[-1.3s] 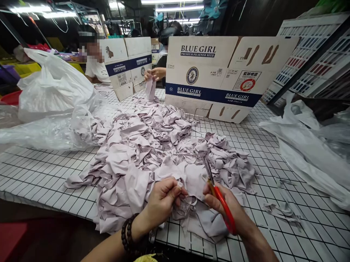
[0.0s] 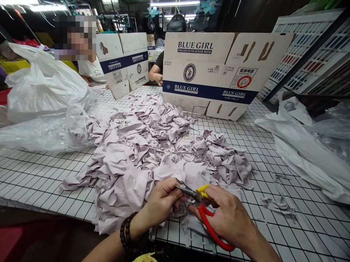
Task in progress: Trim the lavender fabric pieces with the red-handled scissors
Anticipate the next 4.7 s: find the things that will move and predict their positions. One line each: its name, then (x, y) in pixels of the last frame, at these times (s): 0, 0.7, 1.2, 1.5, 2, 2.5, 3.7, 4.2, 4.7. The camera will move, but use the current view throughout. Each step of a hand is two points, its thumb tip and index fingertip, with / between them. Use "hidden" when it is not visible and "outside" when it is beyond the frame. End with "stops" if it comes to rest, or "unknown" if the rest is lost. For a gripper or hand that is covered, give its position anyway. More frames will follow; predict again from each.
scissors with red and yellow handles: (201, 202) (199, 200) (197, 201) (215, 192) (212, 176) (292, 136) (186, 201) (202, 182) (203, 187)
lavender fabric piece: (179, 198) (178, 195) (177, 196) (183, 196) (185, 191) (193, 160) (180, 198) (189, 187) (183, 185)
left hand: (187, 186)/(184, 200) (185, 186)/(184, 198) (184, 188)/(184, 200) (188, 186)/(189, 198) (178, 200)/(181, 188) unknown
right hand: (192, 205)/(205, 207) (191, 202)/(205, 209) (189, 203)/(202, 207) (204, 187)/(201, 203) (197, 181)/(199, 180) (250, 155)/(251, 147) (201, 201)/(190, 200) (189, 180)/(191, 176) unknown

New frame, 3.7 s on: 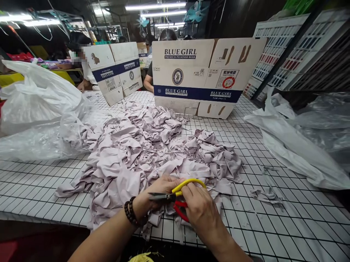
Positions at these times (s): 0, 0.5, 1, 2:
scissors with red and yellow handles: (176, 197) (191, 178) (192, 183) (193, 192)
lavender fabric piece: (171, 195) (178, 183) (171, 181) (173, 191)
left hand: (186, 178)/(183, 190) (180, 176)/(182, 185) (169, 169)/(174, 177) (174, 178)/(175, 187)
right hand: (190, 196)/(180, 196) (179, 177)/(181, 174) unknown

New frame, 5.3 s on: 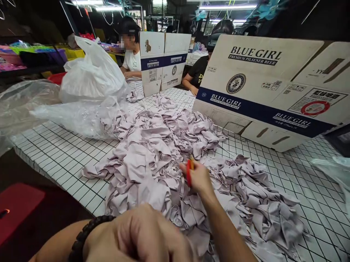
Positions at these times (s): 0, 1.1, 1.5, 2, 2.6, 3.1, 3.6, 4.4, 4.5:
scissors with red and yellow handles: (190, 167) (183, 157) (243, 215) outside (205, 213) outside (195, 235) (221, 205) (221, 204)
lavender fabric piece: hidden (180, 183) (207, 212) (201, 223) (179, 204) (243, 179) (192, 223) (196, 202) (197, 202)
right hand: (181, 165)/(187, 169) (178, 151)/(180, 151) (218, 209)/(223, 215) outside (186, 215)/(190, 210) outside (205, 235)/(199, 243) (205, 202)/(207, 210) (206, 202)/(208, 210)

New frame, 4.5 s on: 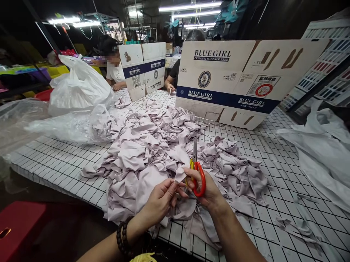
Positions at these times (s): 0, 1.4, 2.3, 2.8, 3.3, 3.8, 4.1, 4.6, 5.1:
scissors with red and yellow handles: (196, 169) (204, 197) (202, 199) (203, 174) (192, 157) (177, 158) (203, 140) (185, 177) (201, 178)
lavender fabric piece: (178, 171) (182, 167) (180, 168) (179, 169) (180, 179) (179, 181) (172, 155) (168, 170) (178, 175)
left hand: (179, 183)/(185, 188) (187, 182)/(184, 194) (184, 183)/(188, 196) (182, 186)/(183, 199) (191, 222)/(189, 231) (182, 219)/(179, 225) (153, 155)/(152, 166) (180, 175)/(180, 192) (184, 176)/(188, 184)
right hand: (184, 169)/(188, 176) (195, 201)/(205, 200) (192, 200)/(207, 208) (192, 170)/(195, 183) (182, 153)/(181, 156) (177, 162)/(176, 158) (195, 139)/(197, 139) (186, 174)/(187, 181) (186, 179)/(186, 168)

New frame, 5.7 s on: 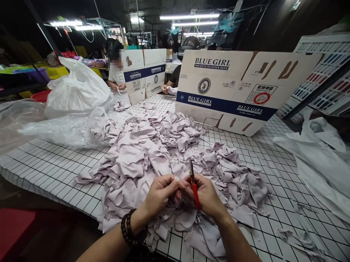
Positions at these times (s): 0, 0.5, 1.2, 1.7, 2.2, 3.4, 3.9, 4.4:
scissors with red and yellow handles: (194, 185) (201, 197) (201, 201) (201, 203) (206, 192) hidden hidden (219, 180)
lavender fabric piece: (178, 178) (181, 188) (180, 193) (181, 195) (186, 193) (156, 90) (148, 103) (148, 103)
heap of lavender fabric pieces: (163, 164) (163, 164) (163, 164) (163, 164) (163, 164) (163, 164) (166, 155) (165, 165)
left hand: (180, 181)/(185, 190) (184, 185)/(184, 199) (185, 188)/(185, 201) (185, 189)/(188, 201) (185, 185)/(189, 196) (174, 119)/(169, 110) (173, 134)/(171, 132) (179, 215)/(187, 207)
right hand: (181, 186)/(184, 185) (192, 204)/(205, 202) (195, 206)/(206, 207) (195, 203)/(210, 209) (187, 202)/(191, 188) unknown

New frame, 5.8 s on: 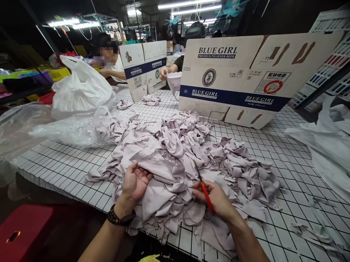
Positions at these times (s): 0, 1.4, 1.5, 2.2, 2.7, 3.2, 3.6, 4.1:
scissors with red and yellow handles: (203, 188) (192, 160) (203, 158) (217, 161) (197, 160) (178, 175) (188, 163) (199, 141)
lavender fabric piece: (159, 171) (150, 177) (152, 166) (165, 154) (151, 164) (143, 158) (148, 168) (158, 163)
left hand: (139, 162)/(143, 160) (148, 161)/(151, 157) unknown
right hand: (191, 192)/(194, 188) (178, 162)/(182, 164) (188, 162)/(190, 163) (202, 162)/(202, 163) (184, 166)/(188, 166) (173, 180)/(178, 180) (176, 167)/(187, 169) (181, 149)/(192, 151)

